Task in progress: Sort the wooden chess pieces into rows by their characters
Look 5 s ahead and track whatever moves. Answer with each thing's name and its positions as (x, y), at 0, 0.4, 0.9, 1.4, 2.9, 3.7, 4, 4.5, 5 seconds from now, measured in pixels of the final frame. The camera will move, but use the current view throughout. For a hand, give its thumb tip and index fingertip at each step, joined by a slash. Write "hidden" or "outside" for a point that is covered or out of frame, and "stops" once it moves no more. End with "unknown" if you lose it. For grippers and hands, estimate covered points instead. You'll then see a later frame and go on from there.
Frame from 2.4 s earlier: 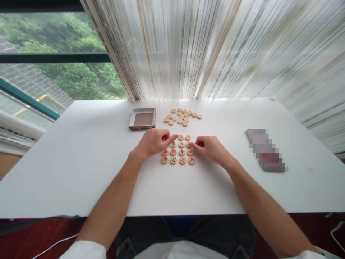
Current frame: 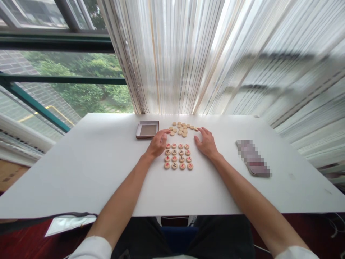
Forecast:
round wooden chess piece with dark character: (192, 127) (192, 127) (191, 127) (190, 129) (192, 143) stops
left hand: (166, 134)/(171, 132) (167, 134)/(172, 132) (167, 134)/(172, 133) (168, 135)/(172, 133) (188, 153)/(190, 148) stops
right hand: (196, 137)/(198, 128) (192, 131)/(190, 124) (193, 130)/(191, 127) (192, 133)/(189, 130) (192, 149)/(191, 146) (193, 153)/(191, 146) stops

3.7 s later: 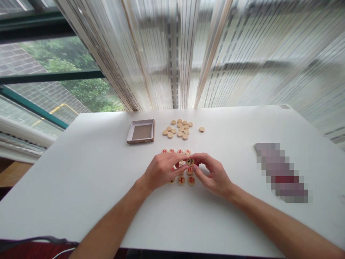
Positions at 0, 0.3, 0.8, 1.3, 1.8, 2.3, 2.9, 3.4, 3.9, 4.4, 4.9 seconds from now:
round wooden chess piece with dark character: (190, 162) (191, 161) (190, 160) (189, 160) (189, 160) (189, 162) (191, 166) (190, 161) (190, 159) (186, 166) (187, 170)
left hand: (187, 167)/(190, 159) (188, 167)/(190, 159) (186, 167)/(190, 157) (186, 165)/(189, 156) (186, 165)/(189, 157) (187, 167)/(190, 160) (190, 170)/(193, 164) (187, 167)/(189, 158) (187, 166)/(189, 155) (192, 171)/(186, 167) (190, 170)/(179, 175)
right hand: (194, 167)/(191, 158) (194, 166)/(193, 159) (194, 165)/(191, 157) (193, 165)/(190, 156) (193, 165)/(190, 156) (193, 165)/(191, 157) (194, 164)/(195, 164) (194, 168)/(191, 157) (193, 166)/(190, 156) (192, 173)/(185, 166) (191, 177)/(184, 169)

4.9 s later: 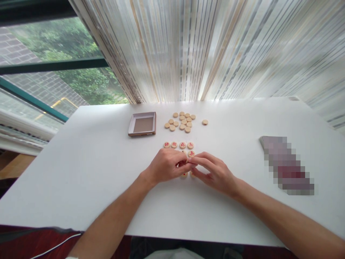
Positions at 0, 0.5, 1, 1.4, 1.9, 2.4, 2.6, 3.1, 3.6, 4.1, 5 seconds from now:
left hand: (193, 162)/(181, 167) (187, 158)/(182, 167) (186, 161)/(184, 164) (186, 163)/(185, 164) (187, 164)/(185, 167) (188, 164)/(184, 168) (187, 162)/(183, 166) (187, 163)/(183, 167) (194, 166)/(184, 170) (193, 165)/(183, 172) (190, 162)/(185, 170)
right hand: (194, 169)/(187, 161) (193, 167)/(189, 158) (195, 164)/(190, 155) (195, 163)/(191, 155) (194, 163)/(192, 157) (195, 162)/(192, 158) (196, 162)/(192, 157) (193, 166)/(190, 157) (194, 169)/(190, 162) stops

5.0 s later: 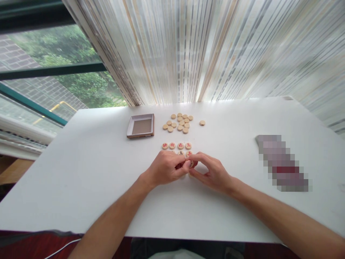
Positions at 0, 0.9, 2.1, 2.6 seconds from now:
round wooden chess piece with dark character: (190, 164) (191, 164) (198, 146) (198, 143)
left hand: (187, 162)/(183, 170) (188, 164)/(185, 167) (175, 148)/(170, 156) (164, 138)/(164, 145)
right hand: (191, 170)/(187, 163) (192, 167)/(189, 161) (200, 148)/(201, 145) (199, 146)/(196, 142)

